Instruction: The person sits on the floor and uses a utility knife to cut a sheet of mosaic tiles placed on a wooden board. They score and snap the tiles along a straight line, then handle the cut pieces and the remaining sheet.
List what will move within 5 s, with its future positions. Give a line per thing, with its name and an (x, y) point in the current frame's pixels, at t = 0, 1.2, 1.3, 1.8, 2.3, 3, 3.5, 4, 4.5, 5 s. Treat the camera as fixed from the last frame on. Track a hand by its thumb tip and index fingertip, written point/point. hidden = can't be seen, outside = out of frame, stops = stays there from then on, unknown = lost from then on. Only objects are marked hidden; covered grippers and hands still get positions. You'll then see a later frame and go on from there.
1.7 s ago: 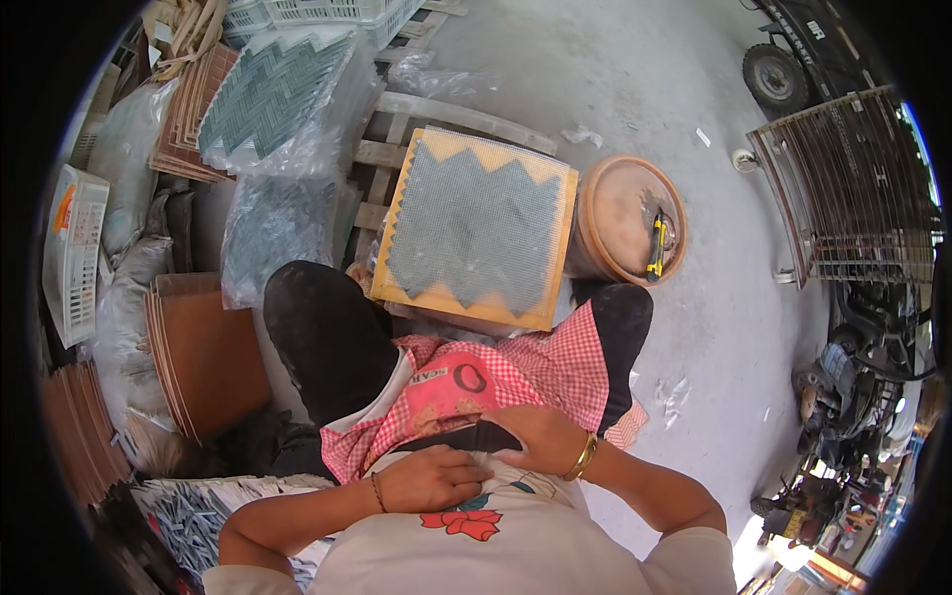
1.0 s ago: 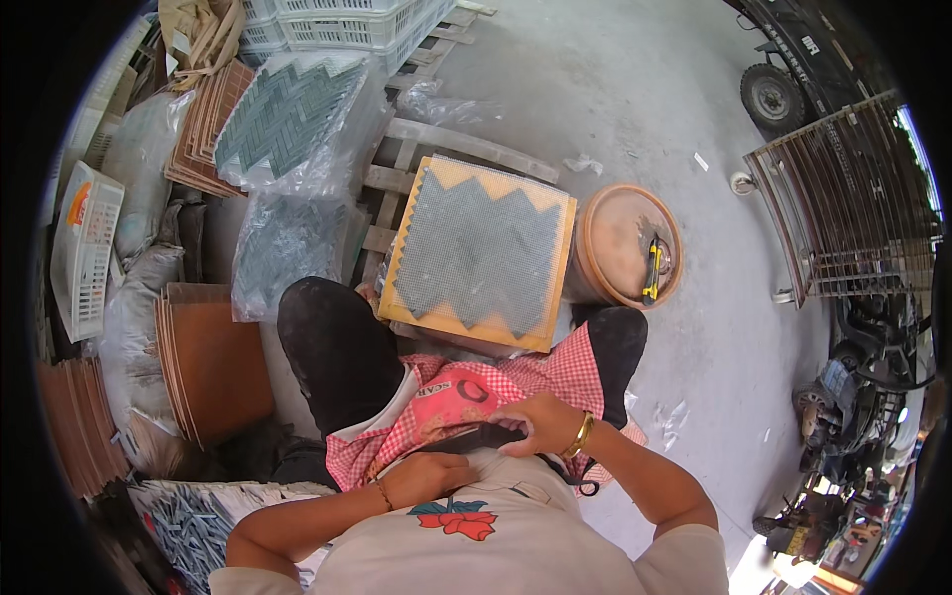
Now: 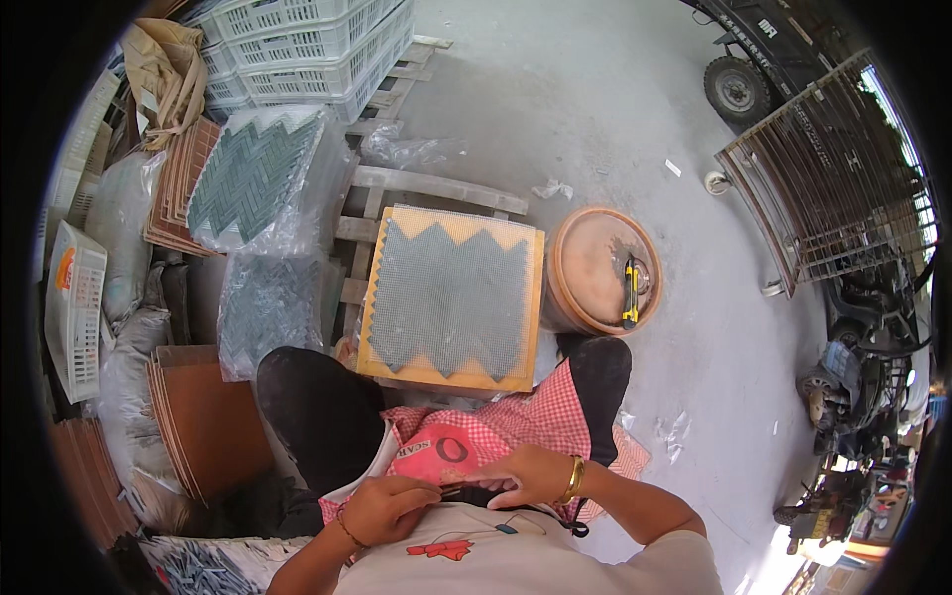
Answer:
yellow and black utility knife: (631, 292) (487, 322) (464, 335) (504, 246) (544, 307) (417, 269) (410, 272) (400, 291) (425, 363) (522, 367)
mesh-backed herringbone mosaic tile sheet: (451, 300) (446, 300) (447, 290) (449, 295) (467, 304) (474, 309) (472, 307) (477, 306) (459, 306) (465, 303)
left hand: (422, 504)/(435, 498) (371, 350)/(363, 347) (380, 351)/(375, 352) (374, 338)/(374, 336) (395, 250)/(394, 247) (394, 254)/(395, 253) (392, 253)/(395, 254) (392, 256)/(394, 253) (379, 250)/(380, 248) (410, 401)/(411, 396)
right hand: (497, 496)/(474, 465) (492, 322)/(489, 304) (471, 335)/(469, 317) (507, 262)/(516, 246) (536, 328)/(545, 313) (423, 277)/(419, 248) (415, 279)/(413, 250) (403, 299)/(404, 271) (431, 372)/(424, 339) (519, 368)/(517, 333)

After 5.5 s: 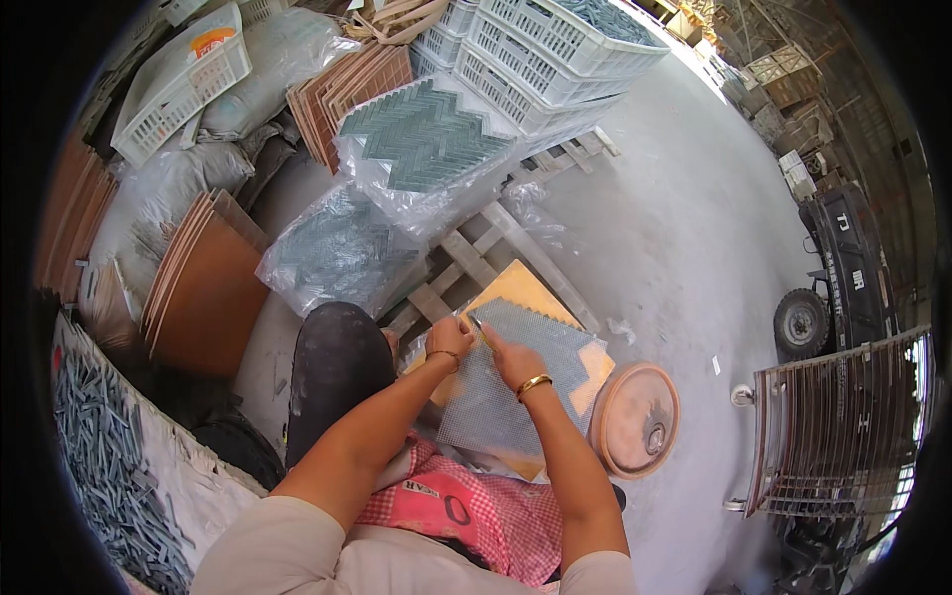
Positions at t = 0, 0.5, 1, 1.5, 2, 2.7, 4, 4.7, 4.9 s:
yellow and black utility knife: (486, 336) (487, 343) (504, 362) (504, 367) (493, 376) (464, 371) (480, 411) (534, 349) (550, 369)
left hand: (470, 336)/(465, 334) (466, 336)/(464, 336) (469, 337)/(467, 337) (475, 344)/(471, 341) (472, 344)/(469, 339) (468, 337)/(465, 334) (426, 331)/(426, 326) (435, 398)/(423, 398) (437, 383)/(425, 384)
right hand: (498, 355)/(487, 326) (507, 361)/(488, 333) (511, 373)/(497, 345) (506, 382)/(503, 351) (490, 382)/(493, 354) (464, 384)/(475, 357) (475, 412)/(486, 385) (525, 363)/(542, 349) (539, 372)/(550, 369)

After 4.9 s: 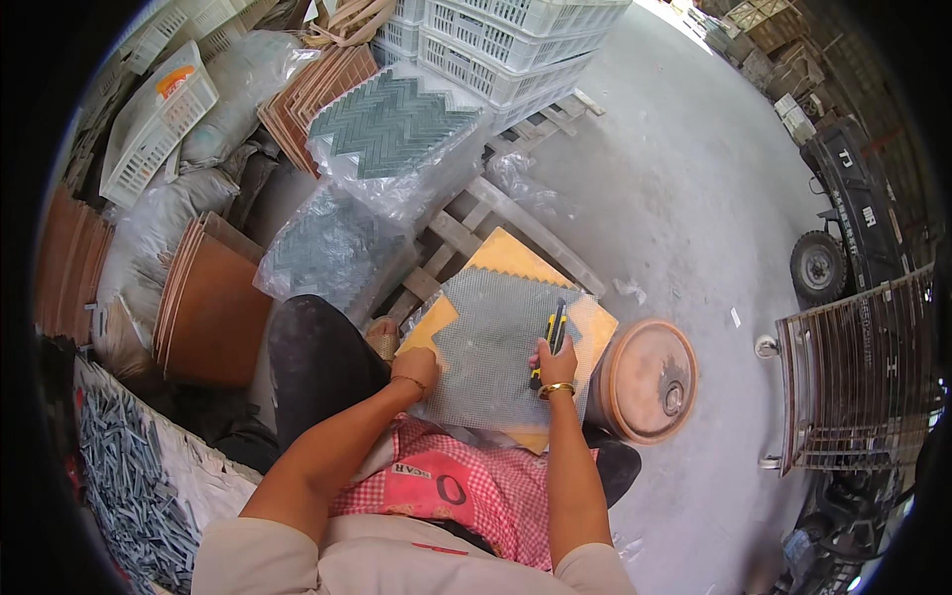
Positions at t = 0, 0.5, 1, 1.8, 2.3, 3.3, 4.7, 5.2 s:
yellow and black utility knife: (552, 336) (496, 319) (488, 318) (497, 354) (471, 353) (450, 344) (444, 344) (446, 365)
mesh-backed herringbone mosaic tile sheet: (501, 345) (536, 335) (533, 333) (536, 330) (530, 335) (529, 337) (521, 332) (521, 336)
left hand: (438, 364)/(427, 366) (466, 310)/(467, 309) (469, 309)/(470, 309) (475, 313)/(475, 311) (466, 310)/(466, 308) (460, 305)/(459, 303) (426, 338)/(424, 339) (430, 337)/(428, 339)
right hand: (541, 340)/(553, 336) (503, 334)/(506, 305) (498, 332)/(493, 306) (494, 357)/(500, 328) (472, 354)/(484, 328) (447, 351)/(460, 327) (454, 367)/(447, 332) (457, 390)/(452, 353)

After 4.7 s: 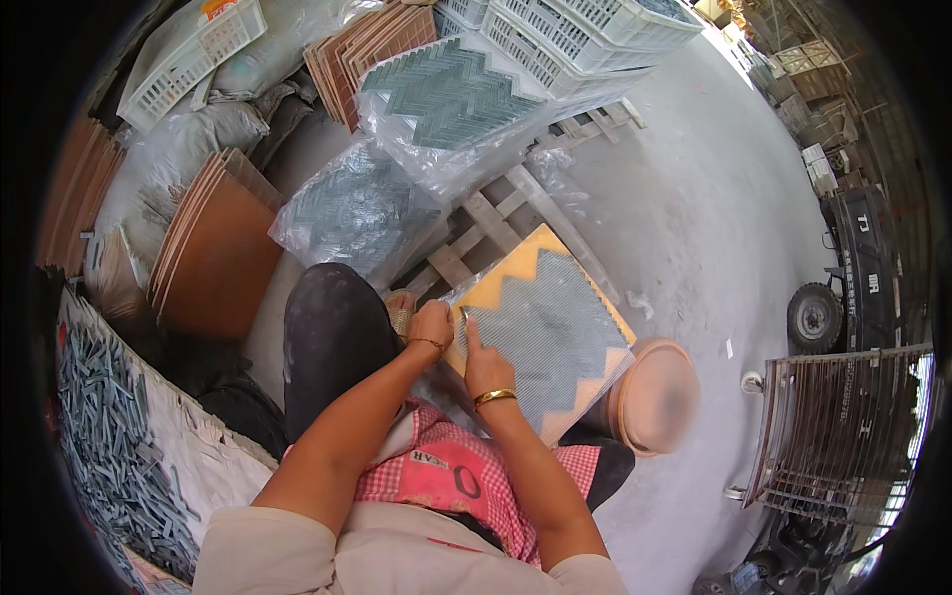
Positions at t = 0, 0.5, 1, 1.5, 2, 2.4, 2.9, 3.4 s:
yellow and black utility knife: (470, 330) (467, 352) (473, 385) (596, 313) (593, 352) (594, 332) (528, 321) (512, 297)
mesh-backed herringbone mosaic tile sheet: (544, 330) (543, 333) (543, 336) (532, 330) (541, 321) (536, 326) (529, 355) (528, 356)
left hand: (448, 319)/(445, 321) (451, 319)/(449, 321) (446, 320)/(445, 320) (462, 338)/(456, 335) (473, 270)/(469, 272) (474, 271)/(474, 270) (491, 282)/(489, 280) (491, 287)/(492, 282)
right hand: (476, 355)/(475, 319) (474, 379)/(476, 341) (476, 399)/(488, 367) (590, 328)/(605, 320) (583, 367)/(604, 350) (590, 350)/(607, 340) (528, 339)/(542, 314) (524, 316)/(517, 289)

